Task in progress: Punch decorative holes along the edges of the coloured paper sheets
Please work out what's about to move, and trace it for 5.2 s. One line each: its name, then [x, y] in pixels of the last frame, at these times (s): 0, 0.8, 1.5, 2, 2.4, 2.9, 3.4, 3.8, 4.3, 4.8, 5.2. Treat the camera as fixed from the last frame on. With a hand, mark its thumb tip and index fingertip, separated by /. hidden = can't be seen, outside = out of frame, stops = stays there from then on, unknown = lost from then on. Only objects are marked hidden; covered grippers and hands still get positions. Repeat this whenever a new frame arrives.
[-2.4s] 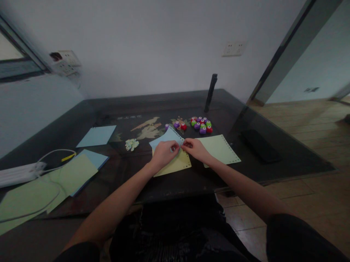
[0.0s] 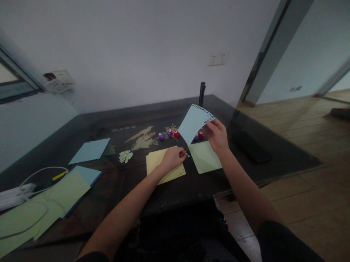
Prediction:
light blue sheet with punched edge: [194, 123] [190, 129] [176, 131] [173, 132] [181, 138] [189, 141] [211, 148] [209, 153] stops
left hand: [184, 156]/[185, 157] [183, 153]/[189, 143] [170, 137]/[170, 135] [167, 135]/[167, 134] [174, 139]/[174, 138] [179, 141]/[180, 140] [190, 156]/[190, 150] [192, 162]/[192, 153] [193, 165]/[198, 159] [195, 170]/[200, 165] [195, 170]/[201, 165]
right hand: [207, 122]/[206, 121] [203, 124]/[202, 124] [192, 132]/[192, 132] [190, 135]/[190, 134] [193, 133]/[194, 132] [196, 131]/[197, 129] [216, 140]/[216, 138] [214, 145]/[215, 143] [214, 146]/[215, 143] [213, 147]/[216, 139] [213, 147]/[216, 138]

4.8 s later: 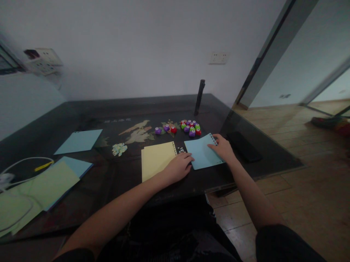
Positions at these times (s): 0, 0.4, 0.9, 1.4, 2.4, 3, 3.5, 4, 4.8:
yellow sheet with punched edge: [159, 158] [159, 158] [159, 158] [159, 158] [161, 161] [159, 153] [159, 144] [166, 130] [164, 129]
stack of yellow sheets: hidden hidden hidden hidden hidden [162, 173] [163, 168] [163, 162] [158, 161]
left hand: [190, 166]/[195, 162] [190, 166]/[196, 162] [191, 166]/[196, 161] [189, 161]/[194, 154] [151, 156]/[148, 148] [148, 145]/[147, 145] [147, 137]/[148, 135] [158, 161]/[158, 147] [151, 142]/[152, 142]
right hand: [209, 145]/[212, 137] [209, 145]/[212, 137] [210, 145]/[213, 137] [210, 143]/[212, 141] [168, 155]/[167, 144] [168, 146]/[167, 140] [169, 144]/[170, 144] [174, 134]/[174, 134] [173, 134]/[173, 132]

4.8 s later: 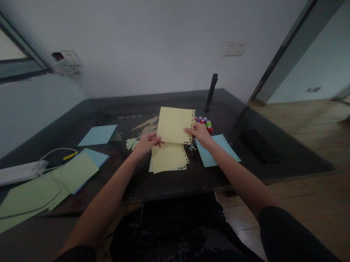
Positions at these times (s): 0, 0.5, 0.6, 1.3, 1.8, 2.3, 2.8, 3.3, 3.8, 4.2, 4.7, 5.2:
yellow sheet with punched edge: [176, 125] [194, 109] [202, 106] [209, 109] [199, 115] [192, 118] [193, 115] [193, 114] [189, 117] stops
small purple craft punch: [169, 127] [169, 127] [169, 127] [166, 126] [185, 137] [189, 141] stops
left hand: [162, 138]/[163, 138] [162, 137]/[164, 135] [163, 138]/[165, 135] [170, 127]/[166, 126] [187, 137]/[187, 133] [193, 144]/[190, 140] [194, 144]/[191, 140] [193, 142]/[190, 140] stops
right hand: [184, 130]/[184, 129] [195, 124]/[196, 125] [201, 121]/[202, 122] [204, 122]/[205, 123] [196, 128]/[196, 127] [192, 134]/[193, 130] [192, 133]/[193, 131] [193, 132]/[194, 130] [191, 134]/[193, 134] [190, 137]/[191, 137] [190, 138]/[191, 137] [190, 138]/[190, 135]

